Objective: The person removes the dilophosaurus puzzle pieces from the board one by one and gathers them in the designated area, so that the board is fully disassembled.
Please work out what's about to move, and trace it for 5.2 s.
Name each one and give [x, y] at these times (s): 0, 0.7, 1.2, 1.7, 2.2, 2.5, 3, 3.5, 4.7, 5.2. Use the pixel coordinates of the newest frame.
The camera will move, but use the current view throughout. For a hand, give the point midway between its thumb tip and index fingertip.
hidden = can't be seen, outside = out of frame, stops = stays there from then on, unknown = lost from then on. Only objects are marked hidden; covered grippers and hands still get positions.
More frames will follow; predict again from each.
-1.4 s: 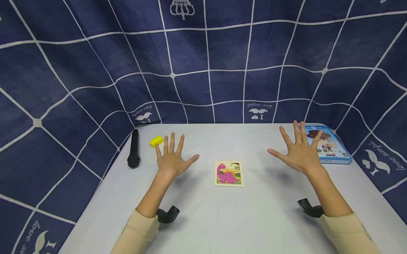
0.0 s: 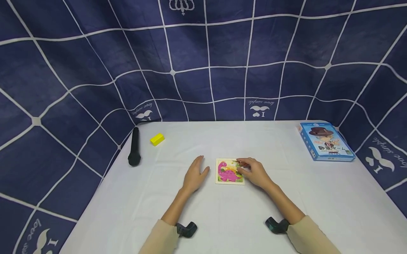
puzzle piece with pink dinosaur head: [223, 164] [223, 164] [223, 164] [223, 164] [223, 164] [223, 164] [223, 163] [235, 161] [257, 162] [259, 162]
left hand: [203, 162] [216, 166] [216, 166] unknown
right hand: [236, 165] [222, 164] [221, 166] [220, 166] [220, 165] [220, 165] [221, 164] [234, 161] [259, 162] [249, 162]

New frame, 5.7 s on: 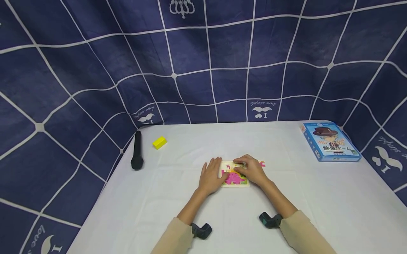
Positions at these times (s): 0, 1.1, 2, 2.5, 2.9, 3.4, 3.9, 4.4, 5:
cream puzzle piece with pink spot: [232, 166] [232, 166] [233, 166] [233, 164] [238, 160] [267, 158] [275, 162] stops
right hand: [233, 167] [231, 168] [232, 167] [232, 165] [238, 161] [268, 158] [277, 163] [276, 163] [245, 165]

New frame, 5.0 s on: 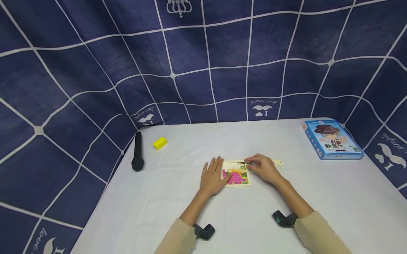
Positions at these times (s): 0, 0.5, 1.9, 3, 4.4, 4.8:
puzzle piece with dark green foliage: [242, 166] [242, 165] [243, 165] [277, 158] [290, 162] [290, 163]
right hand: [245, 165] [241, 166] [240, 166] [279, 157] [293, 163] [272, 161]

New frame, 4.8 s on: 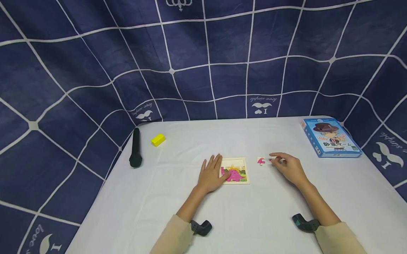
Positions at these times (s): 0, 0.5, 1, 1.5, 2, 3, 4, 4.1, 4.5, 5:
pink and green puzzle piece: [225, 169] [225, 169] [225, 169] [226, 170] [226, 169] [227, 168] [262, 171] stops
right hand: [272, 159] [236, 163] [226, 171] [225, 172] [225, 172] [226, 170] [262, 173] stops

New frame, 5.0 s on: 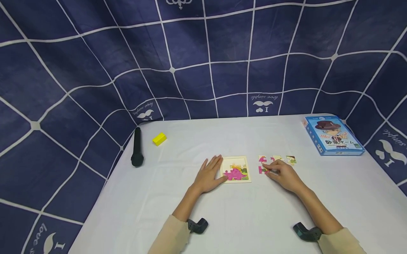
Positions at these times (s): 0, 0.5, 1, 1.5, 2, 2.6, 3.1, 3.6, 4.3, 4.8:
pink and yellow puzzle piece: [236, 169] [236, 169] [236, 169] [235, 169] [234, 168] [246, 165] [278, 167] [279, 171] stops
right hand: [265, 171] [249, 168] [233, 169] [232, 169] [233, 168] [246, 164] [279, 167] [281, 171] [272, 168] [245, 167]

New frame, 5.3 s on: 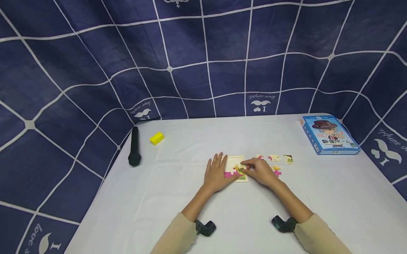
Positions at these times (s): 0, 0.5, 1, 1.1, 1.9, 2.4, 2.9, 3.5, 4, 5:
yellow and green puzzle piece: [239, 169] [239, 169] [239, 169] [239, 169] [239, 167] [260, 163] [290, 169] stops
right hand: [240, 169] [240, 171] [240, 171] [240, 170] [240, 168] [262, 164] [293, 170] [296, 172] [291, 169] [224, 173]

